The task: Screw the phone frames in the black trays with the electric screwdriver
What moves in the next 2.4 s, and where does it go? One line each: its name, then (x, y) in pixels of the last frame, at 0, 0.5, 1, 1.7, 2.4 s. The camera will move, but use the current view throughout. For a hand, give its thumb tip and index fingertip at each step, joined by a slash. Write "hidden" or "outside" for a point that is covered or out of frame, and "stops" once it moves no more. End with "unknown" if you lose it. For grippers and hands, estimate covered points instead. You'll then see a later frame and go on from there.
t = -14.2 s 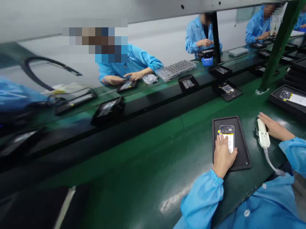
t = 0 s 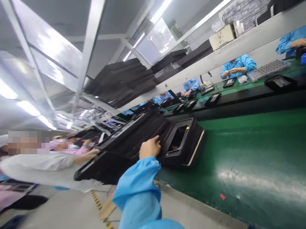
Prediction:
phone frame with white label: hidden hidden hidden (302, 154) outside
left hand: (162, 135)/(160, 136) outside outside outside/(304, 149) outside

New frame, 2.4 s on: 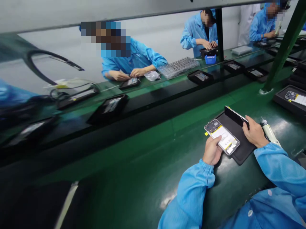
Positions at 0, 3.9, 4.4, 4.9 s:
left hand: (223, 136)/(223, 131) (220, 159)/(220, 162) (226, 146)/(222, 150) (215, 142)/(215, 141)

